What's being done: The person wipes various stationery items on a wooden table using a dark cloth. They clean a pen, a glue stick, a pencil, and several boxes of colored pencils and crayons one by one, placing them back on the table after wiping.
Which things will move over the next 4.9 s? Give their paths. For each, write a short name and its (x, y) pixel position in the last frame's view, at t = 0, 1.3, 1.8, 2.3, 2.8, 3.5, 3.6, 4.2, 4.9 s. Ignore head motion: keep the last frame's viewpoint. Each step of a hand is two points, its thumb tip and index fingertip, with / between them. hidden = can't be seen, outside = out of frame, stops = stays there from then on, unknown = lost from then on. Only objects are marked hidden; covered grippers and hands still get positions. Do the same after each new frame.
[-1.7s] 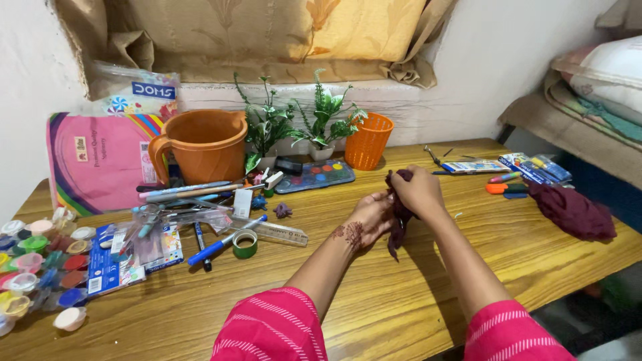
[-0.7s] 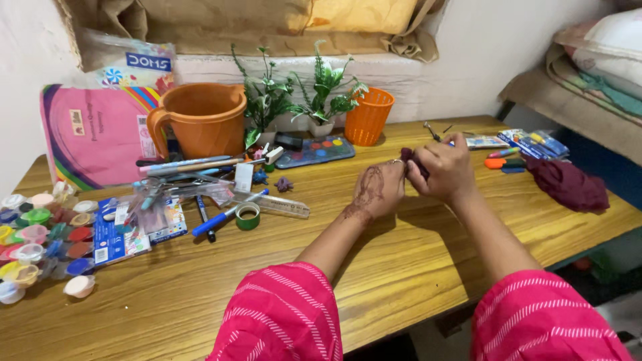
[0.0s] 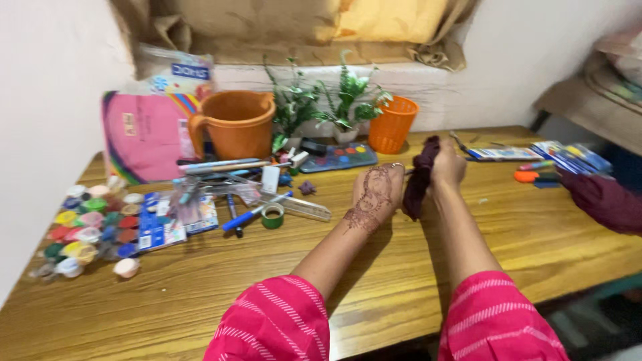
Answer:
dark maroon wiping cloth: (420, 178) (388, 170) (516, 172) (510, 171) (507, 171) (498, 162) (492, 167) (431, 198) (427, 159)
black pen with white lettering: (407, 172) (198, 160) stops
dark blue pencil: (480, 155) (480, 155) (480, 155) (480, 155) (479, 161) (492, 125) (481, 125) (404, 140) hidden
left hand: (398, 176)/(397, 178) (281, 139)/(279, 137) (462, 155)/(463, 156) (483, 156)/(479, 144) (472, 152)/(473, 149) (510, 147)/(497, 142) (498, 149)/(485, 147) (419, 163)/(407, 175) (403, 174)/(405, 176)
right hand: (446, 135)/(433, 146) (379, 136)/(386, 149) (539, 140)/(536, 149) (517, 143)/(517, 151) (516, 145)/(516, 151) (507, 145)/(505, 144) (508, 146)/(502, 142) (496, 181)/(502, 157) (419, 189)/(416, 172)

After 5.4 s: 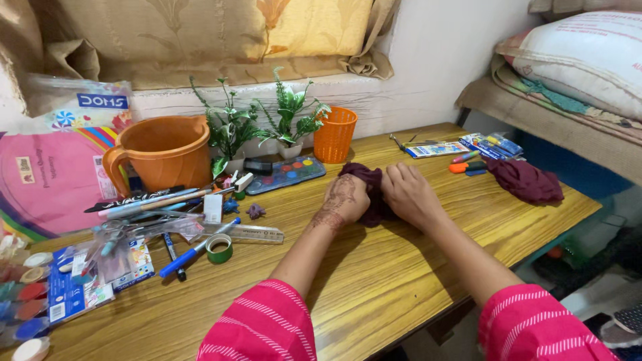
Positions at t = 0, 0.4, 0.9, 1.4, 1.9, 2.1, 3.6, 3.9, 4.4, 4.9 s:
dark maroon wiping cloth: (371, 193) (380, 198) (400, 188) (385, 197) (378, 198) (364, 210) (366, 220) (383, 223) (387, 217) (368, 210)
dark blue pencil: hidden hidden (362, 179) (368, 159) (392, 168) (372, 177) (295, 121) (254, 148) (227, 199) (214, 211)
left hand: (363, 191)/(364, 193) (367, 187)/(369, 190) (343, 197)/(347, 197) (364, 186)/(352, 174) (367, 168)/(362, 164) (377, 158)/(381, 158) (296, 105)/(292, 100) (257, 136)/(252, 129) (219, 196)/(201, 187) (315, 147)/(314, 150)
right hand: (386, 190)/(387, 177) (386, 197)/(388, 181) (412, 185)/(422, 178) (399, 170)/(387, 170) (380, 181)/(372, 173) (366, 186)/(359, 186) (357, 197)/(361, 196) (348, 213)/(356, 211) (351, 213)/(362, 211) (347, 197)/(362, 204)

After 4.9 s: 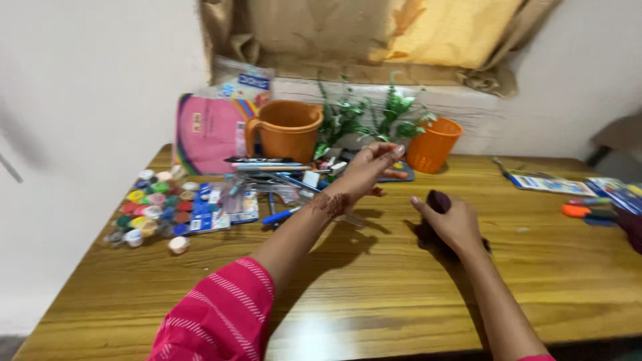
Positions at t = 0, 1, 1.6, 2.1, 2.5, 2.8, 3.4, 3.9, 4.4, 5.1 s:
dark maroon wiping cloth: (435, 223) (583, 225) (588, 226) (559, 245) (466, 231) (454, 240) (455, 236) (505, 232) (471, 244) (464, 256)
dark green highlighter with orange tip: (600, 214) (600, 214) (534, 202) (479, 193) (447, 205) (447, 206) (447, 210) (447, 212) (455, 207) (468, 199)
orange highlighter cap: (575, 211) (575, 211) (576, 205) (459, 164) (445, 183) (444, 177) (445, 189) (451, 182) (461, 181) (478, 179)
left hand: (397, 149)/(396, 153) (586, 192)/(580, 187) (575, 210)/(575, 198) (466, 167)/(468, 174) (435, 180)/(456, 183) (436, 182)/(460, 183) (424, 187)/(454, 190) (446, 184)/(448, 191) (426, 179)/(463, 186) (463, 171)/(467, 162)
right hand: (418, 204)/(431, 216) (586, 213)/(587, 211) (589, 216)/(588, 213) (564, 228)/(563, 225) (481, 190)/(486, 178) (445, 185)/(465, 180) (445, 223)/(447, 201) (564, 217)/(558, 192) (447, 197)/(457, 181) (465, 171)/(479, 191)

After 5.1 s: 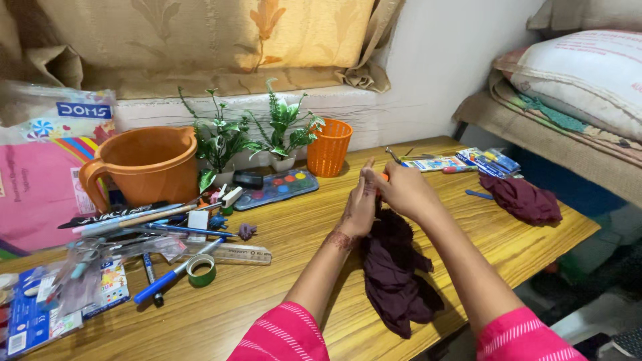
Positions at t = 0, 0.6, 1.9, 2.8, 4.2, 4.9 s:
dark maroon wiping cloth: (396, 271) (396, 271) (396, 271) (396, 271) (396, 271) (382, 235)
dark green highlighter with orange tip: (378, 199) (380, 205) (394, 206) (378, 215) (379, 207) (364, 173)
orange highlighter cap: (383, 178) (454, 160) (422, 213) stops
left hand: (368, 174)/(368, 160) (391, 208)/(376, 216) (312, 176)/(347, 184) (304, 176)/(362, 182) (373, 211)/(392, 189) (361, 186)/(360, 179)
right hand: (370, 172)/(386, 188) (439, 156)/(440, 161) (378, 190)/(368, 193) (344, 213)/(347, 214) (389, 191)/(383, 218) (391, 183)/(392, 185)

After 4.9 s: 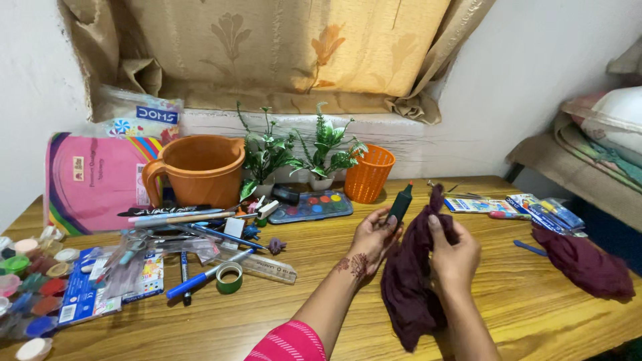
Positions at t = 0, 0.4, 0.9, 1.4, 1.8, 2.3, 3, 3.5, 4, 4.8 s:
dark maroon wiping cloth: (411, 276) (407, 274) (415, 288) stops
dark green highlighter with orange tip: (400, 206) (404, 211) (387, 204) (369, 196) (374, 209) (357, 200) (386, 215) (364, 206) (383, 211) (400, 222)
orange highlighter cap: (460, 260) (460, 260) (460, 260) (460, 260) (424, 213) (382, 203) (395, 221) (387, 216) (433, 210) (437, 202)
left hand: (395, 218)/(395, 210) (395, 223)/(403, 218) (406, 235)/(419, 242) (367, 203)/(373, 203) (408, 220)/(396, 205) (384, 209)/(375, 207) (399, 223)/(389, 226) (385, 210)/(378, 214) (382, 206)/(396, 214) (416, 230)/(404, 219)
right hand: (428, 220)/(429, 222) (424, 207)/(414, 203) (431, 215)/(421, 209) (441, 239)/(448, 229) (432, 213)/(423, 211) (403, 241)/(408, 230) (413, 233)/(408, 228) (445, 251)/(457, 242) (435, 209)/(437, 188) (435, 212)/(434, 200)

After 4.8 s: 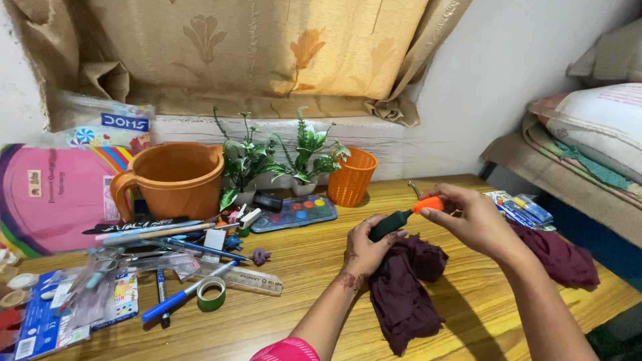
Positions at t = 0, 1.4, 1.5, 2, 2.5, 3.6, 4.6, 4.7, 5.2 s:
dark maroon wiping cloth: (404, 291) (403, 294) (403, 295) (396, 245) (376, 213) (345, 253) (481, 231) (492, 229) (471, 209)
dark green highlighter with orange tip: (388, 226) (368, 211) (368, 213) (385, 229) hidden (229, 250) (206, 256) (206, 256) hidden
orange highlighter cap: (429, 206) (373, 188) (373, 192) (372, 187) (371, 182) (240, 208) (215, 221) (215, 221) hidden
left hand: (405, 233)/(392, 222) (368, 212)/(372, 208) (368, 219)/(370, 213) (386, 231)/(389, 222) (359, 213)/(376, 206) (255, 216)/(243, 200) (405, 202)/(404, 195) (429, 206)/(426, 198) (434, 190)/(430, 191)
right hand: (424, 214)/(422, 202) (396, 261)/(405, 239) (410, 242)/(414, 242) (391, 189)/(395, 193) (361, 219)/(373, 202) (331, 251)/(348, 245) (478, 201)/(489, 202) (495, 206)/(499, 204) (465, 201)/(469, 210)

